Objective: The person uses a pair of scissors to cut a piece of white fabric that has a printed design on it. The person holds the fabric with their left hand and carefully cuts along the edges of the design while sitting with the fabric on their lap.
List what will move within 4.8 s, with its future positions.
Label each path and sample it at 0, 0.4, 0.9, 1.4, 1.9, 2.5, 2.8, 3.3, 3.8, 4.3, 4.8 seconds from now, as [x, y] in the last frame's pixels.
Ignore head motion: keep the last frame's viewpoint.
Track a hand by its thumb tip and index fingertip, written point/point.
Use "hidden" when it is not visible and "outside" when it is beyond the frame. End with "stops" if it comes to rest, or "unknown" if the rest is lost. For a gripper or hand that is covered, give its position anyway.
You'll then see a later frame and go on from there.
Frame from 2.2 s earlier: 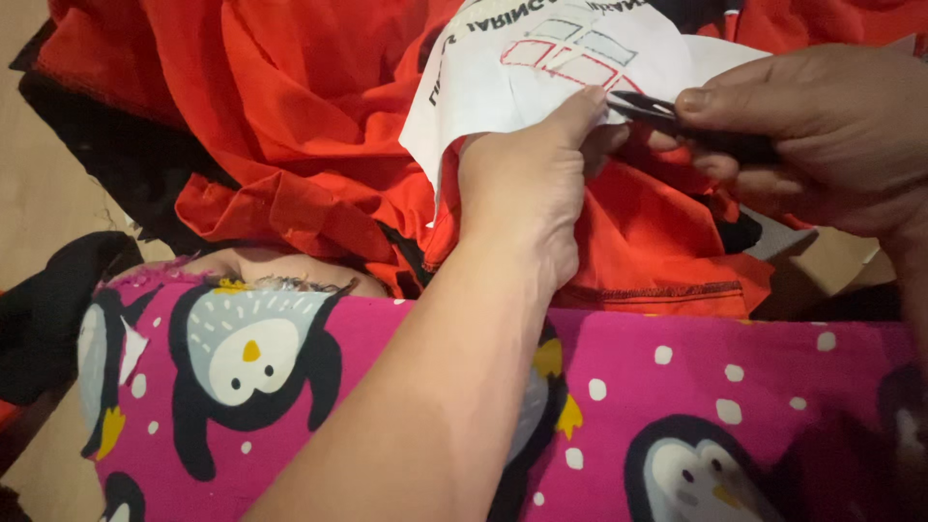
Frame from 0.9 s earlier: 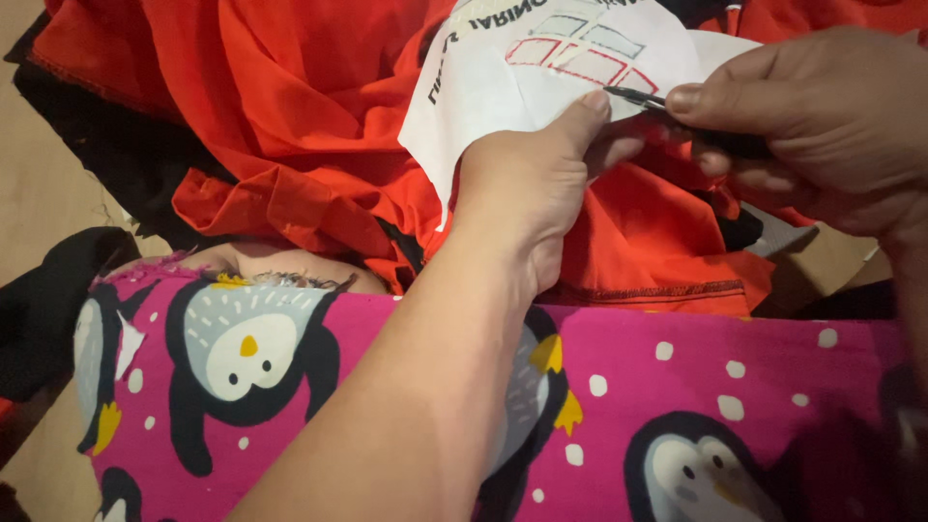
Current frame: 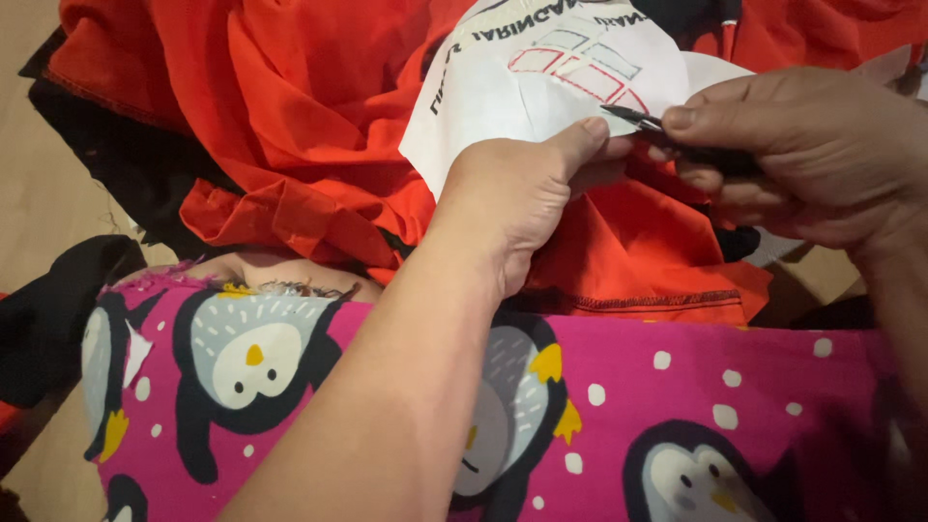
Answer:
white fabric with printed design: [548, 78] [548, 77] [543, 86] [548, 87] [535, 88] [532, 90] [537, 83] [543, 82] [536, 88] [519, 94] [546, 79]
black thread scissors: [673, 139] [690, 141] [676, 138] [642, 131] [609, 116] [596, 104] [636, 109] [595, 102] [595, 108] [685, 108] [760, 41]
orange and black garment: [351, 133] [348, 135] [348, 138] [346, 134] [345, 137] [343, 139] [346, 135] [346, 133] [344, 137] [326, 132] [348, 122]
left hand: [607, 126]/[629, 146] [613, 125]/[630, 139] [601, 128]/[626, 151] [617, 142]/[648, 167] [594, 103]/[593, 148] [533, 119]/[526, 100] [536, 115]/[513, 88] [566, 121]/[549, 104] [564, 131]/[556, 132] [409, 94]/[391, 110] [555, 85]/[564, 118]
right hand: [663, 121]/[664, 158] [680, 115]/[668, 170] [667, 110]/[657, 172] [630, 112]/[648, 153] [596, 107]/[619, 130] [588, 95]/[608, 109] [622, 86]/[640, 153] [581, 90]/[605, 119] [577, 92]/[590, 105] [653, 45]/[656, 101] [690, 92]/[728, 42]

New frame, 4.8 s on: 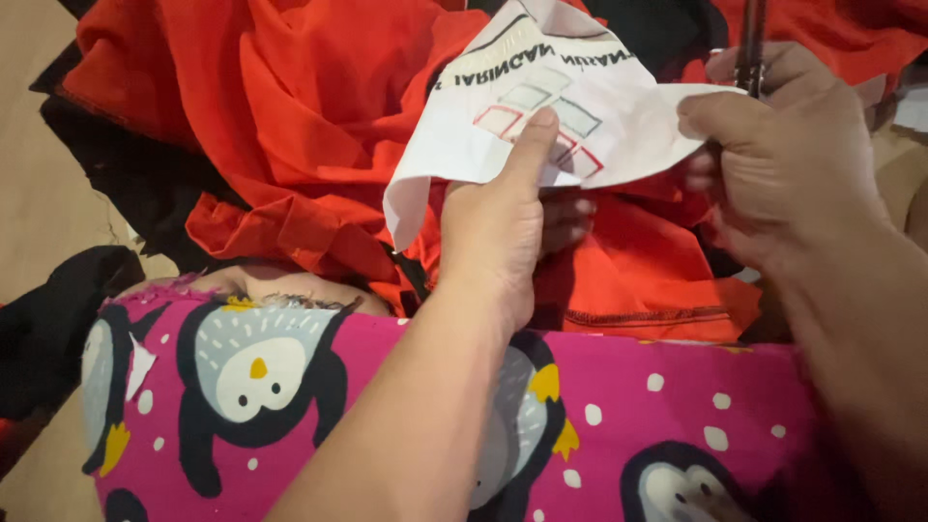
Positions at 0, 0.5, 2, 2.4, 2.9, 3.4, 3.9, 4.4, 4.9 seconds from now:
white fabric with printed design: [544, 104] [555, 102] [548, 67] [528, 107] [540, 122] [531, 84] [503, 87] [495, 90] [493, 112]
black thread scissors: [748, 73] [770, 94] [763, 88] [726, 112] [747, 112] [751, 100] [727, 101] [663, 110] [670, 119]
orange and black garment: [351, 142] [357, 138] [394, 181] [380, 200] [344, 155] [351, 168] [395, 185] [401, 184] [406, 186]
left hand: [553, 114]/[561, 142] [571, 128]/[562, 128] [501, 36]/[530, 42] [507, 106]/[508, 98] [543, 152]/[536, 139] [510, 66]/[497, 53] [619, 111]/[607, 112] [573, 132]/[583, 120] [566, 210]/[567, 219]
right hand: [682, 119]/[718, 72] [686, 103]/[690, 89] [670, 129]/[687, 29] [688, 87]/[659, 107] [665, 123]/[689, 88] [661, 103]/[696, 86] [642, 117]/[653, 101] [612, 128]/[672, 182] [600, 136]/[639, 151]

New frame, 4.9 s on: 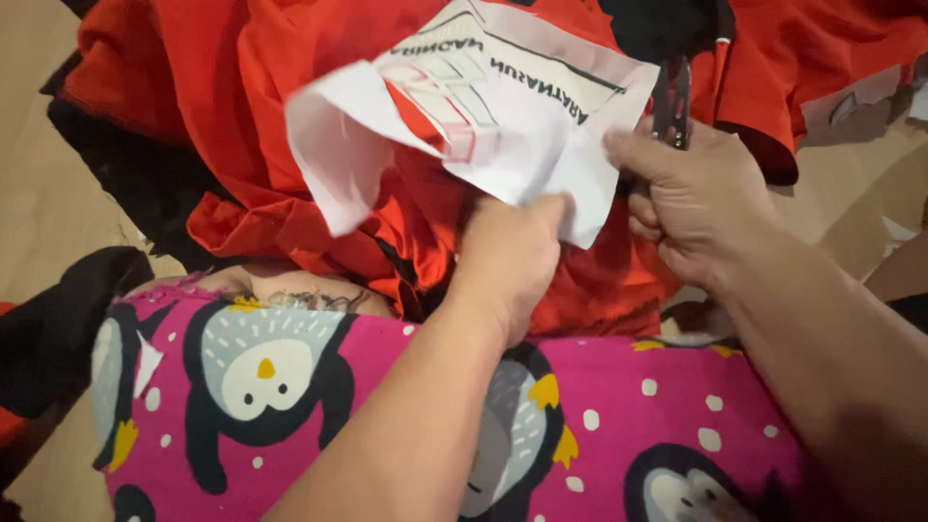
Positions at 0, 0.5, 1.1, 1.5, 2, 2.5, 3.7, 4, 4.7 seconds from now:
white fabric with printed design: [493, 113] [460, 108] [467, 93] [458, 96] [465, 88] [470, 92] [469, 108] stops
black thread scissors: [671, 119] [597, 148] [630, 132] [624, 117] [675, 182] [667, 164] [645, 145] [641, 139] [624, 118]
orange and black garment: [406, 188] [405, 209] [375, 181] [362, 185] stops
left hand: [566, 211]/[568, 220] [444, 66]/[435, 76] [527, 140]/[521, 121] [514, 126]/[516, 126] [515, 153]/[510, 120] [536, 182]/[523, 130] [534, 227]/[563, 190] [544, 218]/[567, 168] [551, 225]/[569, 166]
right hand: [601, 137]/[640, 152] [543, 164]/[577, 162] [559, 150]/[596, 142] [582, 125]/[599, 158] [657, 138]/[617, 201] [642, 121]/[619, 189] [638, 123]/[629, 166] [637, 115]/[623, 146] [626, 110]/[619, 120]

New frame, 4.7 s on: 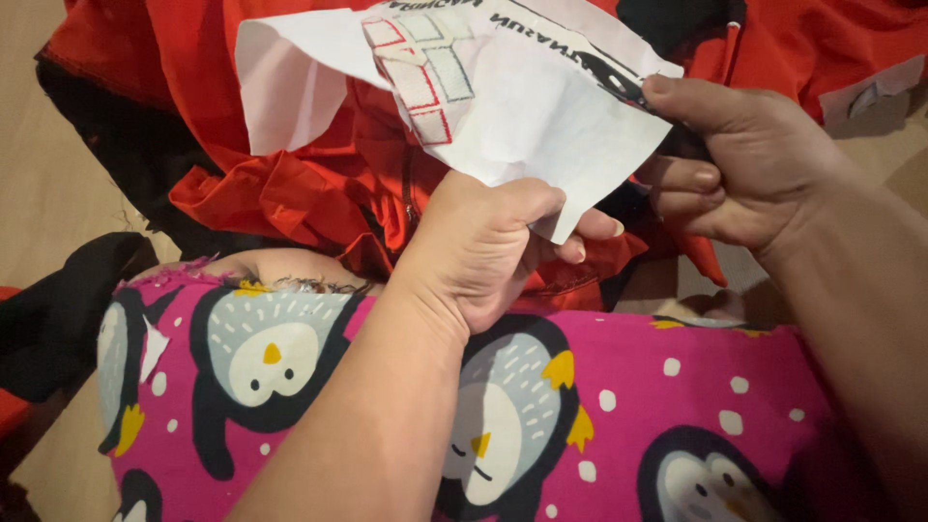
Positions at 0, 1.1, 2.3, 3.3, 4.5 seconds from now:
black thread scissors: [645, 101] [622, 111] [627, 119] [621, 100] [601, 102]
left hand: [570, 209]/[587, 150] [550, 108]/[563, 125] [558, 136]/[563, 127] [563, 133]/[573, 140] [550, 141]/[563, 142]
right hand: [647, 94]/[639, 104] [629, 97]/[631, 123] [631, 102]/[627, 135] [619, 81]/[612, 103] [601, 84]/[596, 104]

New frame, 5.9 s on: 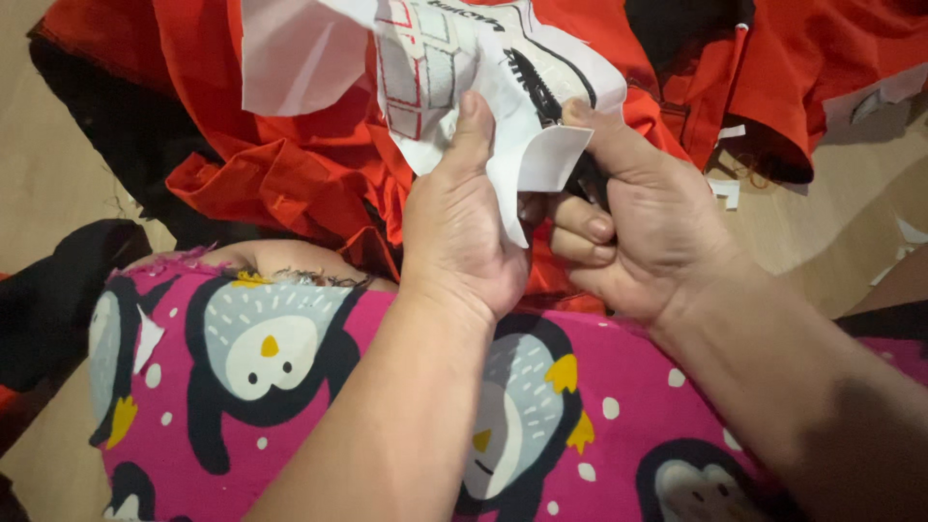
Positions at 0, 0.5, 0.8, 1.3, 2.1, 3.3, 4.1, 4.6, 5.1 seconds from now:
white fabric with printed design: [486, 80] [492, 89] [485, 91] [498, 86] [488, 74] [499, 89] [477, 79] [460, 83] [487, 84]
black thread scissors: [563, 133] [566, 130] [563, 133] [578, 131] [595, 151] [602, 115] [628, 120] [642, 68] [648, 48]
orange and black garment: [362, 160] [363, 164] [362, 166] [363, 167] [360, 160] [365, 164] [347, 161] [341, 162] [359, 163]
left hand: [477, 93]/[506, 90] [490, 110]/[513, 116] [488, 111]/[504, 106] [501, 105]/[521, 100] [492, 96]/[515, 93] [536, 126]/[551, 142] [495, 140]/[497, 127] [464, 80]/[463, 70] [524, 97]/[504, 65]
right hand: [564, 106]/[585, 138] [573, 108]/[593, 135] [569, 112]/[584, 138] [591, 102]/[593, 146] [589, 122]/[581, 137] [605, 79]/[599, 115] [631, 93]/[618, 129] [603, 80]/[597, 99] [594, 77]/[622, 76]

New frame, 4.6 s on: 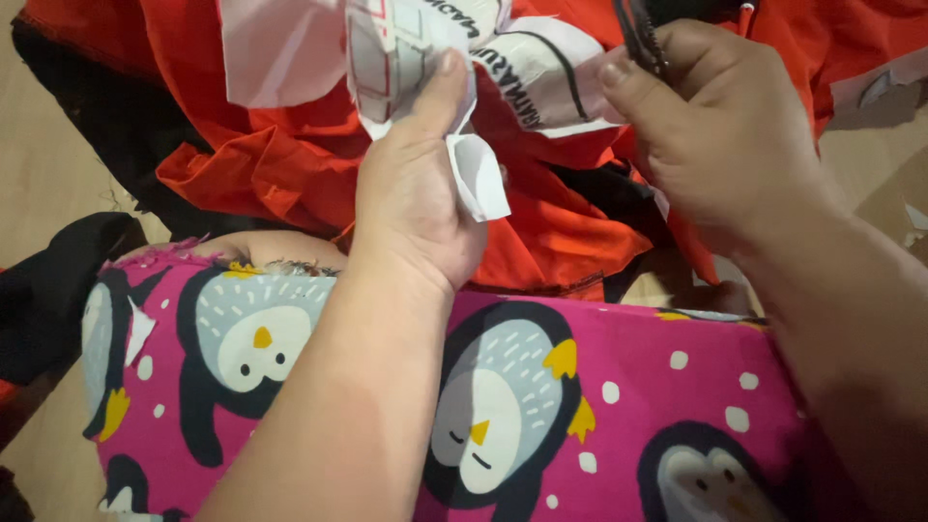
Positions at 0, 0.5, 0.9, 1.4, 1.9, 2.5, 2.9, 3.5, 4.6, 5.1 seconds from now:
white fabric with printed design: [457, 65] [485, 65] [489, 52] [491, 46] [505, 66] [463, 77] [481, 62] [538, 71] [539, 122] [477, 86]
black thread scissors: [645, 46] [651, 25] [678, 61] [728, 28] [726, 42] [711, 47] [688, 89] [713, 101] [720, 44] [587, 126]
orange and black garment: [336, 148] [355, 149] [361, 145] [371, 151] [372, 153] [373, 162] [375, 156] [361, 150] [341, 163] [333, 160]
left hand: [461, 60]/[461, 52] [523, 75]/[502, 46] [534, 67]/[509, 40] [704, 79]/[721, 65] [606, 46]/[622, 107] [652, 53]/[615, 30] [631, 102]/[609, 86] [500, 20]/[515, 47] [541, 63]/[466, 30] [507, 93]/[494, 109]
right hand: [604, 60]/[598, 80] [596, 57]/[624, 55] [626, 110]/[644, 89] [636, 50]/[693, 107] [660, 76]/[694, 53] [634, 70]/[669, 53] [627, 105]/[661, 100] [642, 125]/[679, 104] [672, 51]/[693, 81] [549, 140]/[558, 152]

